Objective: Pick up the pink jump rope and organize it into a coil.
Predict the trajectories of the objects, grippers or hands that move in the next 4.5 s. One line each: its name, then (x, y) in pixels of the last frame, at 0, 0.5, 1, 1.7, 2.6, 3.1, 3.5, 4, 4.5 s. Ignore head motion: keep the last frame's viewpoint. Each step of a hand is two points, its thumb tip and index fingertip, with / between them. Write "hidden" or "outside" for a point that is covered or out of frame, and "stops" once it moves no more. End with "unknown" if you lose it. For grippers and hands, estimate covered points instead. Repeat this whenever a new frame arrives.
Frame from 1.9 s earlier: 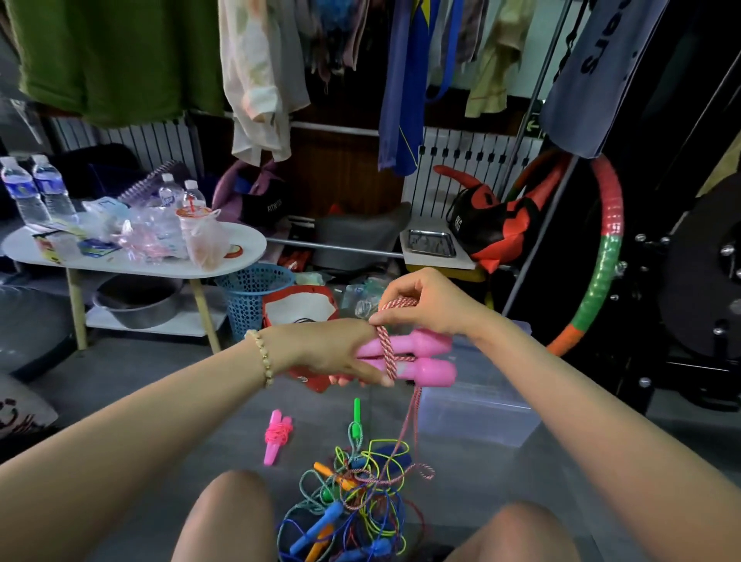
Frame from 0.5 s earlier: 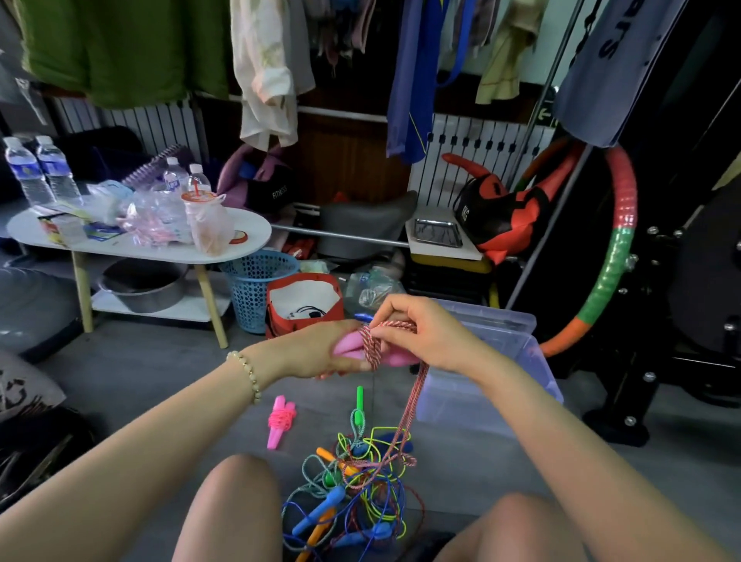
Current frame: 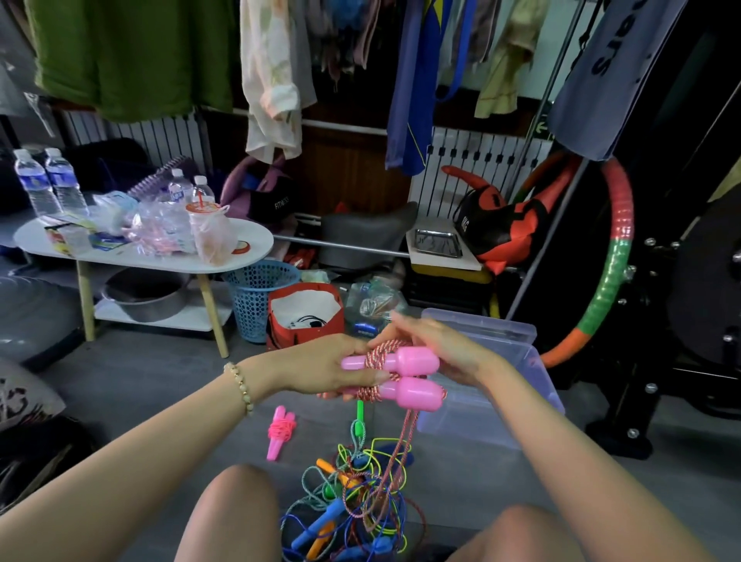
pink jump rope with red-white striped cord: (382, 373) (366, 329) (364, 353) (372, 367) (393, 397) (392, 431) (386, 389) (349, 365) (382, 416)
left hand: (389, 375)/(371, 380) (366, 310)/(373, 308) (370, 354)/(356, 349) (383, 345)/(374, 380) (407, 417)/(392, 388) (409, 414)/(385, 432) (385, 366)/(390, 394) (350, 347)/(348, 358) (399, 422)/(388, 403)
right hand: (387, 313)/(366, 344) (372, 331)/(359, 330) (385, 348)/(388, 358) (429, 298)/(368, 343) (397, 392)/(406, 394) (413, 365)/(390, 403) (413, 362)/(388, 390) (391, 391)/(389, 396) (388, 398)/(394, 408)

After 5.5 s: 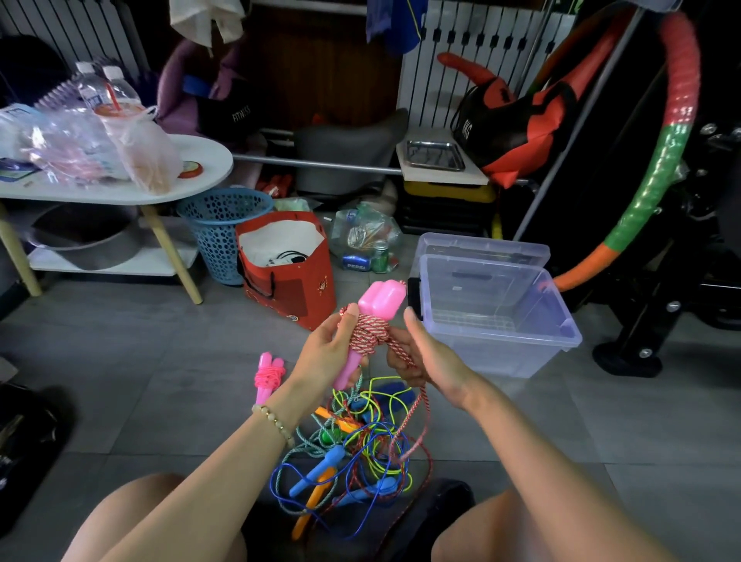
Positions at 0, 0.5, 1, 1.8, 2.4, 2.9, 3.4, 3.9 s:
pink jump rope with red-white striped cord: (368, 333) (371, 359) (399, 404) (360, 328) (378, 353) (388, 350) (377, 343) (373, 337)
left hand: (355, 305)/(365, 327) (382, 340)/(374, 332) (418, 397)/(390, 396) (350, 302)/(352, 317) (366, 326)/(371, 338) (373, 324)/(372, 333) (355, 316)/(366, 316) (365, 305)/(372, 321)
right hand: (402, 309)/(368, 347) (381, 353)/(395, 373) (388, 331)/(395, 361) (397, 335)/(384, 329) (389, 336)/(380, 334) (388, 324)/(390, 324) (371, 338)/(373, 316) (386, 321)/(380, 330)

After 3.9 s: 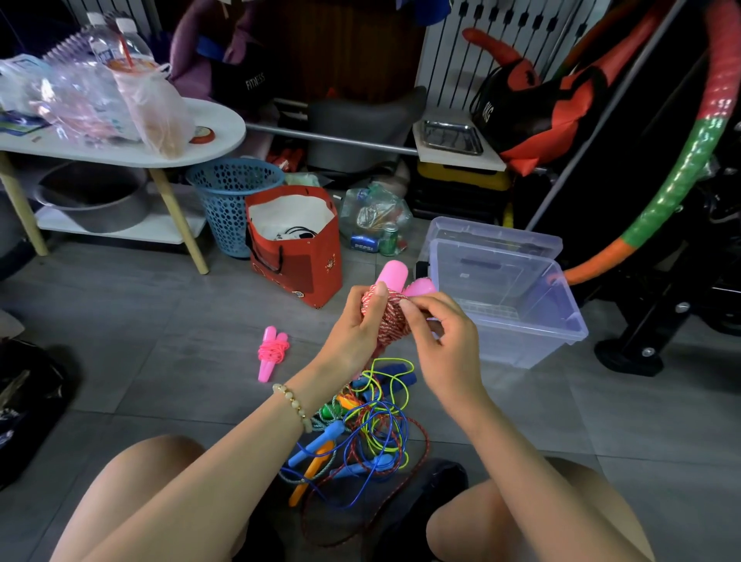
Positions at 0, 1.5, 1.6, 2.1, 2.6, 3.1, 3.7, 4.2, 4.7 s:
pink jump rope with red-white striped cord: (388, 314) (380, 320) (376, 317) (399, 332) (381, 325) (376, 338) (377, 338) (378, 330) (378, 326)
left hand: (382, 282)/(386, 299) (377, 288)/(381, 312) (372, 287)/(374, 313) (389, 309)/(391, 319) (384, 294)/(379, 310) (383, 304)/(373, 322) (382, 307)/(373, 326) (382, 297)/(375, 322) (383, 299)/(382, 324)
right hand: (403, 299)/(396, 308) (386, 321)/(387, 314) (388, 316)/(389, 312) (417, 292)/(431, 286) (384, 328)/(386, 313) (387, 340)/(404, 328) (383, 340)/(389, 332) (394, 316)/(395, 310) (382, 324)/(399, 314)

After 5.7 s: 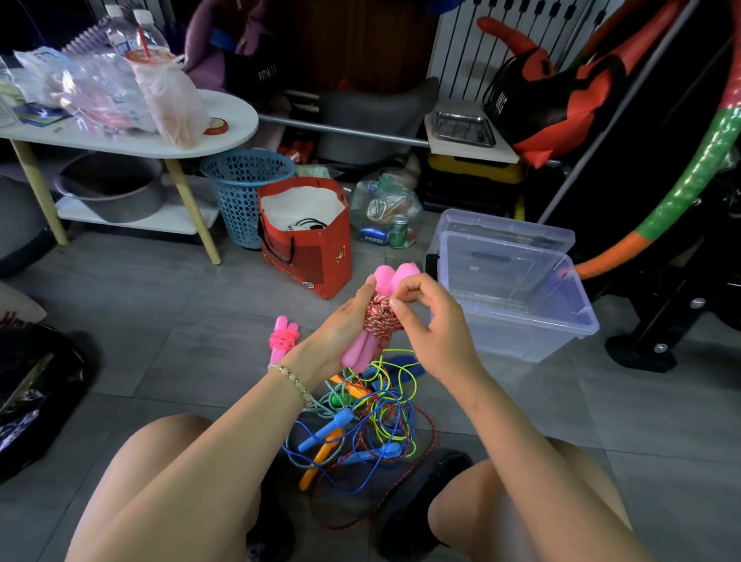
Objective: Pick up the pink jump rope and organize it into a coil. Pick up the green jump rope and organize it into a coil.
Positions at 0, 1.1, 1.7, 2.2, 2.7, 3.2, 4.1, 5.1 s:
pink jump rope with red-white striped cord: (381, 315) (368, 305) (362, 273) (324, 243) (309, 291) (312, 337) (328, 337) (328, 337)
pink jump rope with bright pink cord: (282, 340) (282, 340) (282, 340) (282, 340) (282, 340) (288, 338) (303, 343) (303, 343)
green jump rope: (339, 399) (339, 399) (339, 399) (339, 399) (339, 399) (339, 399) (339, 399) (346, 293)
left hand: (376, 279)/(394, 318) (364, 282)/(361, 296) (354, 246)/(362, 260) (335, 253)/(332, 238) (317, 296)/(309, 294) (294, 342)/(291, 334) (326, 310)/(308, 303) (355, 340)/(353, 352)
right hand: (392, 298)/(392, 296) (386, 299)/(390, 302) (387, 268)/(402, 259) (339, 226)/(333, 232) (316, 288)/(316, 291) (312, 331)/(322, 333) (367, 329)/(376, 343) (351, 327)/(352, 346)

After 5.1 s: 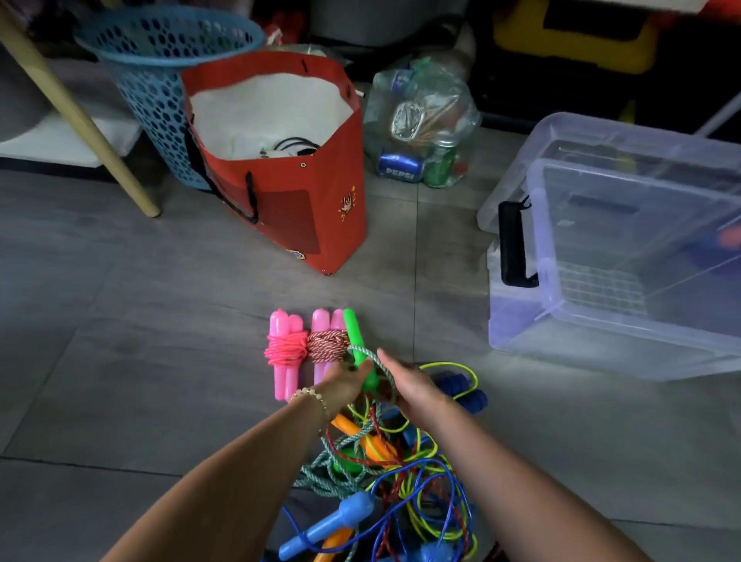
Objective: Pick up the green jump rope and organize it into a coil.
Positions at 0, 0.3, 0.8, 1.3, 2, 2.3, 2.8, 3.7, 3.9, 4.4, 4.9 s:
green jump rope: (359, 350) (386, 302) hidden hidden hidden hidden hidden hidden hidden hidden hidden
left hand: (373, 359)/(371, 377) (397, 313)/(388, 332) unknown
right hand: (367, 343)/(369, 364) (398, 303)/(384, 322) unknown

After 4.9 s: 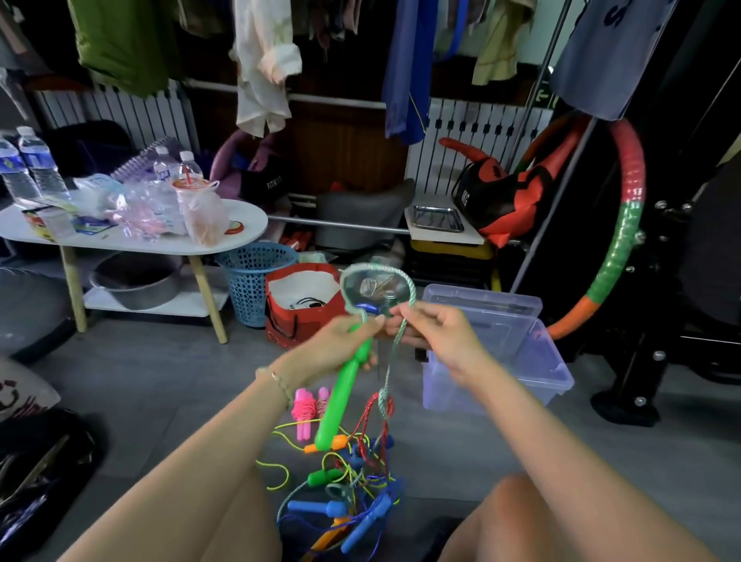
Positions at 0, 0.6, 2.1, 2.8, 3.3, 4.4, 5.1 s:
green jump rope: (345, 385) (359, 336) (357, 365) (353, 359) (351, 335) (360, 363) (362, 360)
dark blue jump rope with red cord: (373, 444) (358, 419) (395, 435) (377, 476) stops
left hand: (385, 323)/(391, 329) (381, 260)/(391, 267) (385, 300)/(384, 311) (382, 283)/(394, 293) (379, 265)/(383, 271) (392, 296)/(403, 298) (392, 298)/(398, 305)
right hand: (402, 309)/(389, 312) (379, 356)/(374, 349) (385, 340)/(386, 342) (390, 319)/(381, 319) (377, 347)/(364, 352) (412, 293)/(387, 299) (404, 322)/(388, 309)

